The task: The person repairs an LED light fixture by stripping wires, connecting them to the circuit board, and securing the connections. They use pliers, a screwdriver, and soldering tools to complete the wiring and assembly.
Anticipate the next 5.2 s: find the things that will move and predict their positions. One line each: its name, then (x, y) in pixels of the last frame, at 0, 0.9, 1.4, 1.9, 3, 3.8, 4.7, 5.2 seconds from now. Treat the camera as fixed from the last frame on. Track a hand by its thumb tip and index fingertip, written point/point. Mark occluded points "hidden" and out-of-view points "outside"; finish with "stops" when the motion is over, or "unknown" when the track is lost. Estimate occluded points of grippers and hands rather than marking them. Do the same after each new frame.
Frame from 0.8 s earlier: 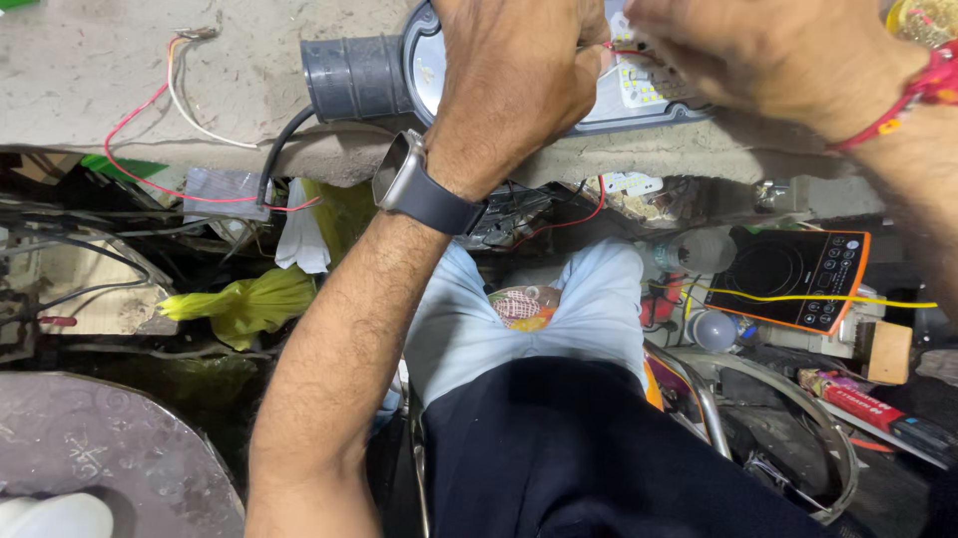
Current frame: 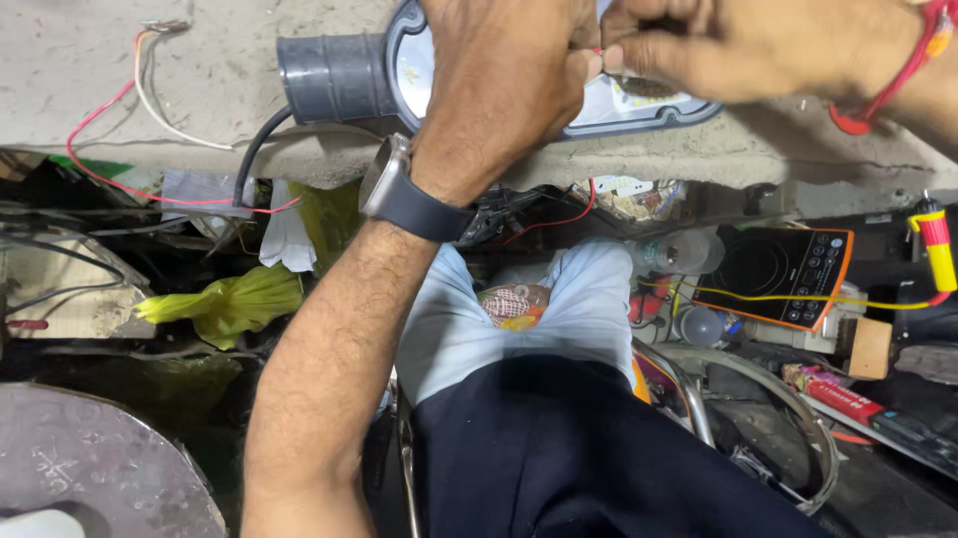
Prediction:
red spool of solder wire: hidden hidden outside outside outside (886, 2) outside outside
yellow and red soldering iron: (934, 239) (934, 239) (934, 239) (934, 239) (934, 239) (934, 239) (934, 239) (901, 214)
red lead wire of the LED boards: (602, 52) (601, 49) (608, 58) (607, 30) (622, 75) stops
left hand: (594, 59)/(578, 41) (597, 58)/(580, 36) (600, 60)/(581, 44) (597, 51)/(581, 23) outside (956, 46)/outside outside outside
right hand: (619, 71)/(608, 67) (626, 50)/(633, 55) (664, 82)/(635, 39) (625, 52)/(619, 34) outside (843, 111)/outside (872, 144)/outside (930, 249)/(902, 247)

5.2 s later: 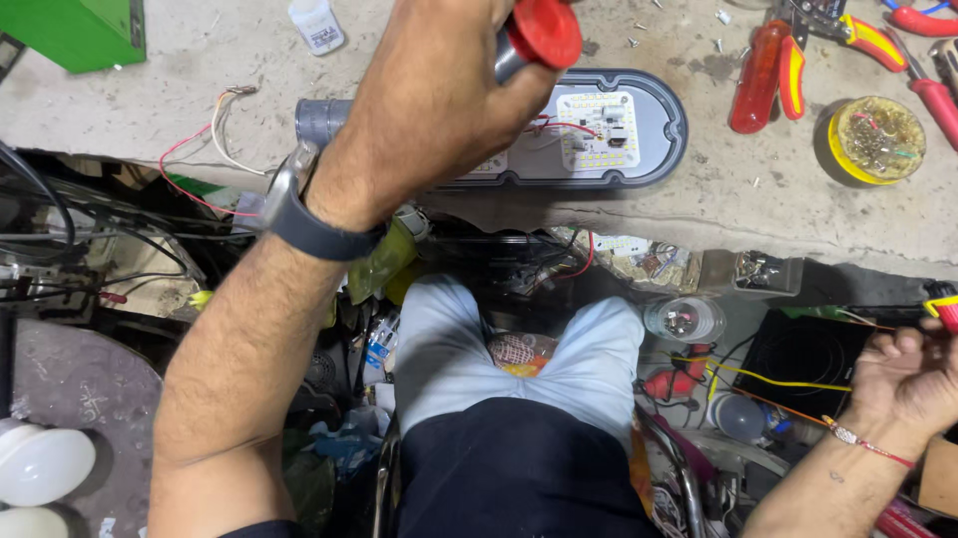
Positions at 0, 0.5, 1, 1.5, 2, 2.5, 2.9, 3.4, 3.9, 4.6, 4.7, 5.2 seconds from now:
red spool of solder wire: (527, 45) (510, 108) (498, 103) (512, 103) (510, 100) (515, 99) (517, 101) (463, 74) (732, 241) (880, 172) (871, 180) (863, 179)
yellow and red soldering iron: (943, 309) (848, 194) (698, 11) (686, 21) (683, 19) (676, 22) (672, 22) (724, 5) (824, 167) (937, 349) (930, 345) hidden
left hand: (547, 56)/(540, 18) (495, 136)/(487, 13) (502, 134)/(457, 9) (503, 130)/(465, 7) (505, 127)/(469, 16) (509, 126)/(472, 32) (513, 125)/(479, 38) (483, 87)/(449, 51) (692, 266)/(751, 182) (860, 208)/(890, 114) (853, 238)/(884, 128) (537, 117)/(532, 105)
right hand: outside/(943, 345) outside outside/(723, 11) outside/(702, 20) outside/(699, 17) outside/(687, 14) outside/(686, 19) outside/(738, 2) outside (939, 327)/(906, 323) (895, 319)/(859, 315) (650, 171)/(658, 160)

